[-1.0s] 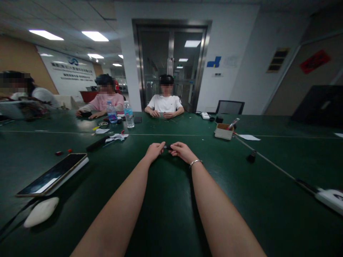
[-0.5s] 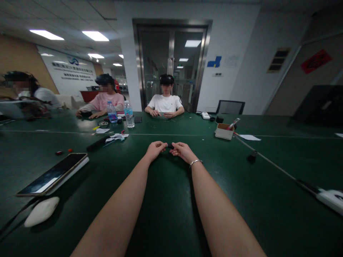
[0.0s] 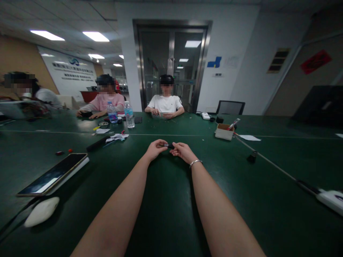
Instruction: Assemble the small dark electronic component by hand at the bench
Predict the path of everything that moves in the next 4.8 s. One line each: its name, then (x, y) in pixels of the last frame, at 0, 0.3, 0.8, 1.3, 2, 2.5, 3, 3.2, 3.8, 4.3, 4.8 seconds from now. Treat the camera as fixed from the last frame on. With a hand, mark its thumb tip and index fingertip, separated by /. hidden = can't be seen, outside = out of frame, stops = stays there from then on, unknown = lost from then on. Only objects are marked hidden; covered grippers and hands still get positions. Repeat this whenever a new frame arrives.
left hand: (168, 149)/(167, 143) (168, 147)/(167, 146) (166, 143)/(164, 152) (166, 143)/(165, 151) (168, 145)/(165, 145) (167, 144)/(165, 147) (167, 143)/(165, 150) (166, 142)/(165, 150) (165, 142)/(165, 152) (165, 142)/(166, 143) (167, 144)/(166, 148)

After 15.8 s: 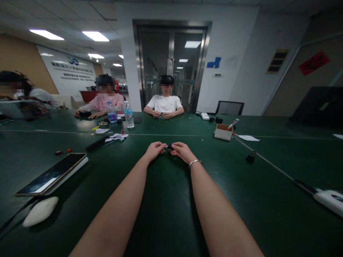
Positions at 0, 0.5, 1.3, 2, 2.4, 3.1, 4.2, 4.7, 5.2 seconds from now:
right hand: (171, 146)/(172, 144) (170, 146)/(172, 144) (171, 146)/(172, 145) (170, 146)/(172, 145) (171, 146)/(172, 145) (170, 147)/(172, 145) (169, 152)/(171, 146) (171, 146)/(172, 145) (172, 144)/(172, 145)

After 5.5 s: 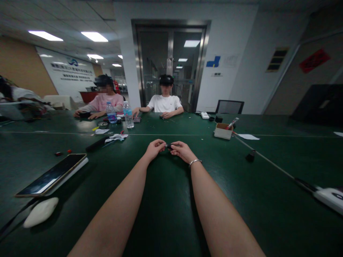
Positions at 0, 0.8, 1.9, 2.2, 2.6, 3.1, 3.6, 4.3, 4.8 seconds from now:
left hand: (167, 144)/(166, 144) (166, 144)/(166, 143) (167, 144)/(164, 148) (167, 144)/(164, 148) (167, 144)/(164, 149) (166, 142)/(164, 150) (165, 142)/(164, 151) (166, 143)/(166, 147) (167, 145)/(167, 144)

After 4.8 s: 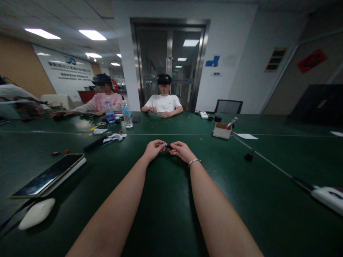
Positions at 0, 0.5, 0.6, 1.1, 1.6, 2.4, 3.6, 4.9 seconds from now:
small dark electronic component: (168, 146) (168, 147) (167, 148) (166, 148) (168, 148) (169, 149) (153, 144) hidden
small black block-shaped housing: (249, 156) (249, 156) (249, 156) (249, 156) (249, 156) (249, 156) (250, 157) (174, 146)
left hand: (166, 145)/(166, 144) (166, 144)/(164, 148) (166, 143)/(164, 149) (164, 142)/(162, 151) (168, 145)/(169, 144) (169, 147)/(166, 146) (155, 142)/(153, 143) (130, 137)/(125, 131)
right hand: (170, 145)/(172, 145) (170, 147)/(172, 145) (169, 147)/(172, 145) (168, 151)/(170, 146) (164, 153)/(166, 151) (164, 153)/(168, 152) (239, 149)/(250, 141) (169, 149)/(169, 146)

